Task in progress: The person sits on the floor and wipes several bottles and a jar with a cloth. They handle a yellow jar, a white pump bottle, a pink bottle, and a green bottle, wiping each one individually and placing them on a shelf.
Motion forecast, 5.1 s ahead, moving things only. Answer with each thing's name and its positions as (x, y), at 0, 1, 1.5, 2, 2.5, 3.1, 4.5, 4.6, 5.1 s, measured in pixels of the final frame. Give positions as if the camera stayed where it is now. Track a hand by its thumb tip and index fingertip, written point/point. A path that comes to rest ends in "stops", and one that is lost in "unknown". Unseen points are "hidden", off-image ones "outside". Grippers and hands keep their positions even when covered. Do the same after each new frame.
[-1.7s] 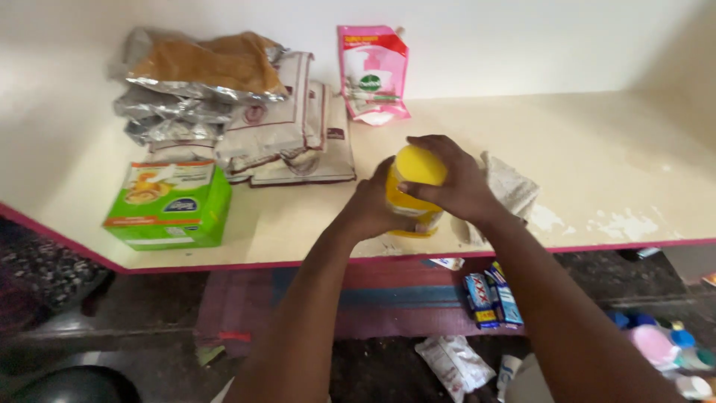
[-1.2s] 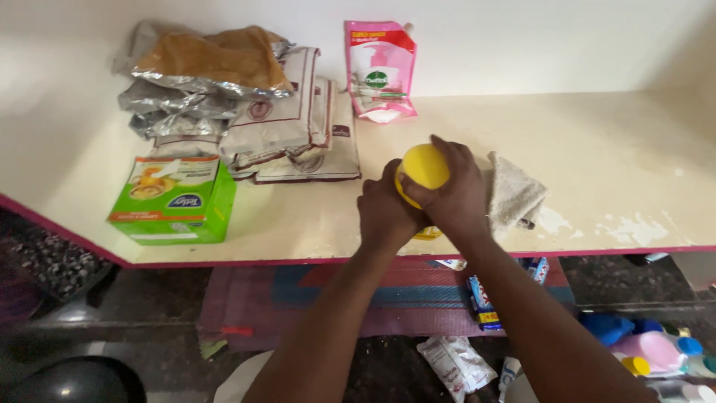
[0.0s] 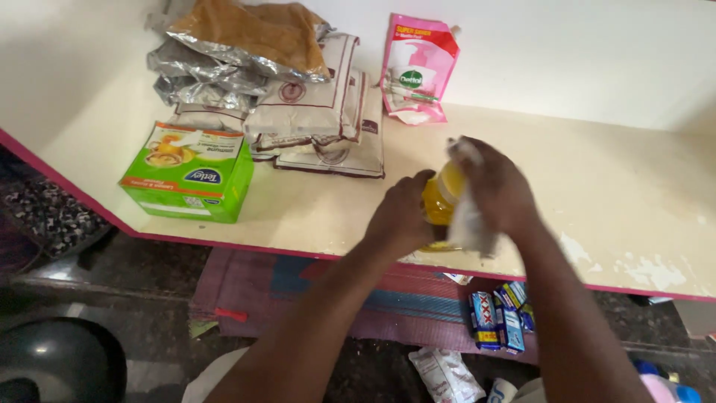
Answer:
yellow jar with yellow lid: (442, 204) (455, 201) (449, 210) (464, 207) (461, 211) (471, 201) (467, 201) (462, 203) (465, 199)
off-white wiping cloth: (471, 207) (491, 193) (480, 234) (493, 178) (483, 215) (484, 175) (486, 162) (457, 162) (468, 241)
left hand: (453, 231)/(434, 175) (453, 236)/(433, 174) (433, 227)/(426, 166) (459, 225)/(430, 164) (465, 241)/(439, 149) (471, 238)/(459, 172) (468, 233)/(448, 151) (475, 227)/(451, 160) (470, 235)/(438, 148)
right hand: (463, 153)/(461, 138) (512, 179)/(487, 172) (503, 182)/(480, 177) (514, 179)/(489, 168) (507, 185)/(483, 173) (521, 183)/(488, 179) (510, 175)/(480, 177) (492, 164)/(464, 161) (482, 190)/(462, 187)

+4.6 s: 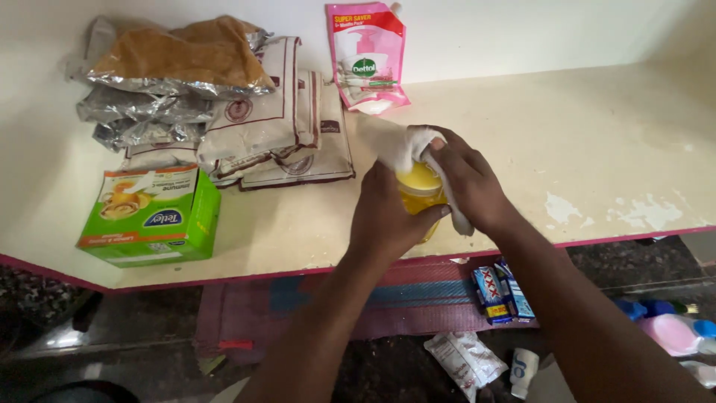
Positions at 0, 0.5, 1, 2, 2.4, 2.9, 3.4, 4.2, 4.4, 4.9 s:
yellow jar with yellow lid: (420, 193) (423, 186) (407, 205) (413, 189) (409, 183) (414, 189) (419, 194) (425, 199) (412, 193) (369, 115)
off-white wiping cloth: (412, 148) (449, 222) (402, 148) (450, 181) (437, 179) (411, 209) (443, 236) (378, 281) (308, 280) (308, 282)
left hand: (445, 210)/(405, 148) (442, 219)/(390, 138) (435, 219)/(414, 180) (442, 214)/(407, 162) (392, 178)/(398, 165) (377, 165)/(408, 165) (433, 221)/(399, 156) (377, 249)/(349, 216) (320, 245)/(297, 217) (310, 272)/(295, 247)
right hand: (446, 143)/(421, 144) (451, 168)/(433, 168) (403, 194)/(389, 165) (441, 223)/(439, 196) (408, 237)/(401, 211) (399, 158)/(389, 141) (466, 186)/(458, 181) (441, 242)/(464, 189) (419, 240)/(431, 172) (357, 149)/(363, 82)

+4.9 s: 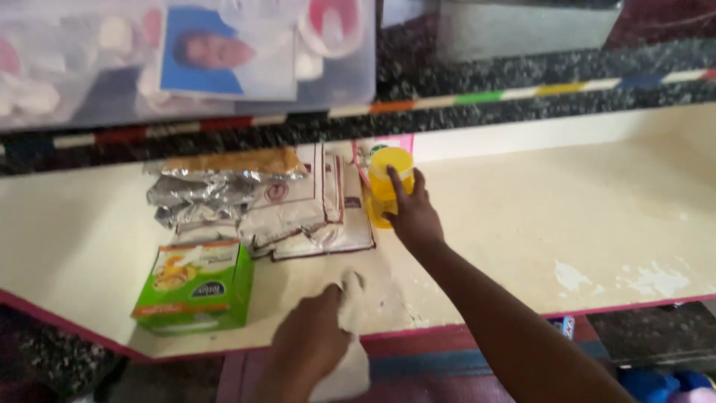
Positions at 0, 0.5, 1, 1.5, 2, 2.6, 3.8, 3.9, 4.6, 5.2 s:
off-white wiping cloth: (347, 341) (373, 349) (437, 368) (450, 392) (465, 358) (492, 306) (455, 315) (467, 329) (502, 367) (510, 360)
white shampoo bottle with blue pump: hidden hidden outside outside outside (528, 320) (518, 340) (528, 330) (604, 333) (530, 307)
left hand: (349, 331)/(335, 307) (373, 344)/(368, 316) (451, 368)/(433, 335) (465, 389)/(455, 359) (492, 348)/(465, 311) (537, 302)/(483, 220) (440, 243)/(450, 230) (455, 254)/(469, 260) (452, 295)/(474, 282) (482, 283)/(475, 263)
right hand: (384, 219)/(391, 165) (420, 236)/(415, 177) outside outside (704, 342)/outside (534, 240)/(525, 243) (511, 320)/(509, 262) (526, 318)/(526, 262) (643, 309)/(588, 274) (546, 271)/(509, 263)

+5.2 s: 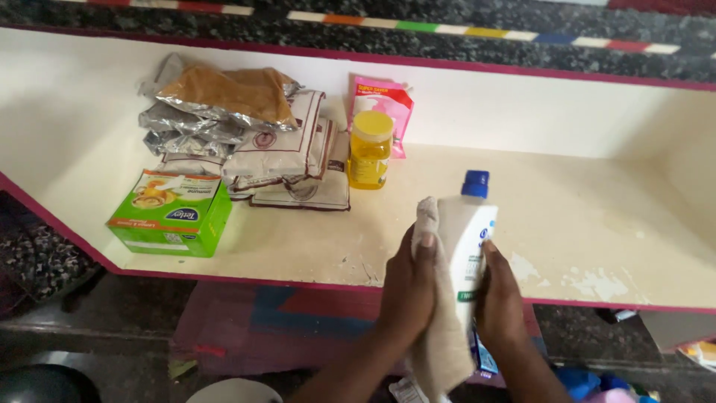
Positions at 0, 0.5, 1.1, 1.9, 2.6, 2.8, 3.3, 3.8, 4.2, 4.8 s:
off-white wiping cloth: (439, 308) (387, 288) (369, 295) (407, 290) (470, 297) (467, 292) (458, 297) (478, 306) (462, 278) (457, 279)
white shampoo bottle with blue pump: (464, 263) (439, 306) (433, 310) (436, 287) (489, 285) (486, 281) (472, 293) (488, 284) (469, 292) (476, 292)
left hand: (428, 236)/(430, 225) (397, 209)/(407, 195) (426, 223)/(454, 203) (437, 236)/(417, 198) (481, 240)/(463, 209) (471, 241)/(439, 203) (466, 235)/(455, 192) (478, 254)/(470, 233) (479, 238)/(452, 204) (473, 241)/(451, 216)
right hand: (490, 244)/(463, 236) (426, 298)/(441, 256) (463, 303)/(434, 293) (412, 311)/(434, 262) (530, 278)/(507, 256) (507, 292)/(501, 257) (491, 289)/(453, 281) (501, 282)/(461, 275) (487, 301)/(471, 272) (496, 288)/(466, 286)

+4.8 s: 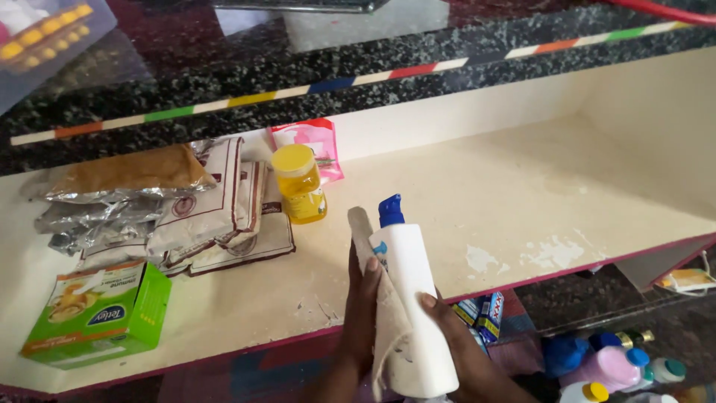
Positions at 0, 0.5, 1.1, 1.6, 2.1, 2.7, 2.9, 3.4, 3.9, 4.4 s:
off-white wiping cloth: (383, 302) (408, 314) (391, 318) (413, 328) (375, 311) (415, 297) (358, 209) (382, 302) (375, 298) (367, 316)
white shampoo bottle with blue pump: (412, 305) (458, 272) (458, 295) (465, 265) (443, 283) (430, 251) (397, 279) (408, 275) (403, 281) (396, 300)
left hand: (381, 262)/(366, 234) (390, 280)/(420, 274) (381, 295)/(412, 283) (385, 303)/(403, 288) (352, 284)/(396, 277) (425, 299)/(390, 240) (388, 272)/(357, 212) (396, 278)/(364, 228) (395, 277)/(359, 229) (352, 262)/(346, 233)
right hand: (426, 296)/(404, 298) (461, 289)/(448, 270) (473, 299)/(456, 282) (442, 288)/(480, 263) (464, 293)/(446, 274) (431, 278)/(430, 247) (424, 272)/(419, 244) (420, 270)/(402, 263) (402, 284)/(420, 247) (404, 297)/(414, 257)

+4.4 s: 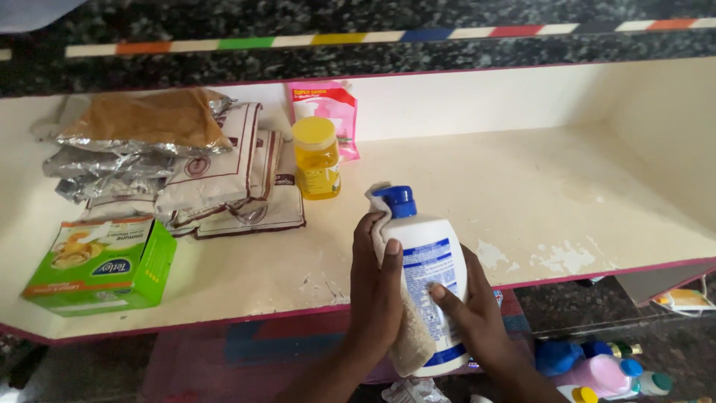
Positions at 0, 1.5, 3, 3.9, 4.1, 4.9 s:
off-white wiping cloth: (401, 297) (380, 317) (302, 255) (382, 259) (362, 266) (365, 275)
left hand: (394, 240)/(384, 212) (388, 231)/(372, 228) (375, 231)/(374, 204) (381, 234)/(375, 219) (352, 208)/(348, 202) (360, 214)/(370, 217)
right hand: (433, 283)/(444, 246) (417, 302)/(446, 242) (410, 313)/(441, 252) (411, 312)/(446, 248) (413, 310)/(452, 247) (423, 310)/(457, 248)

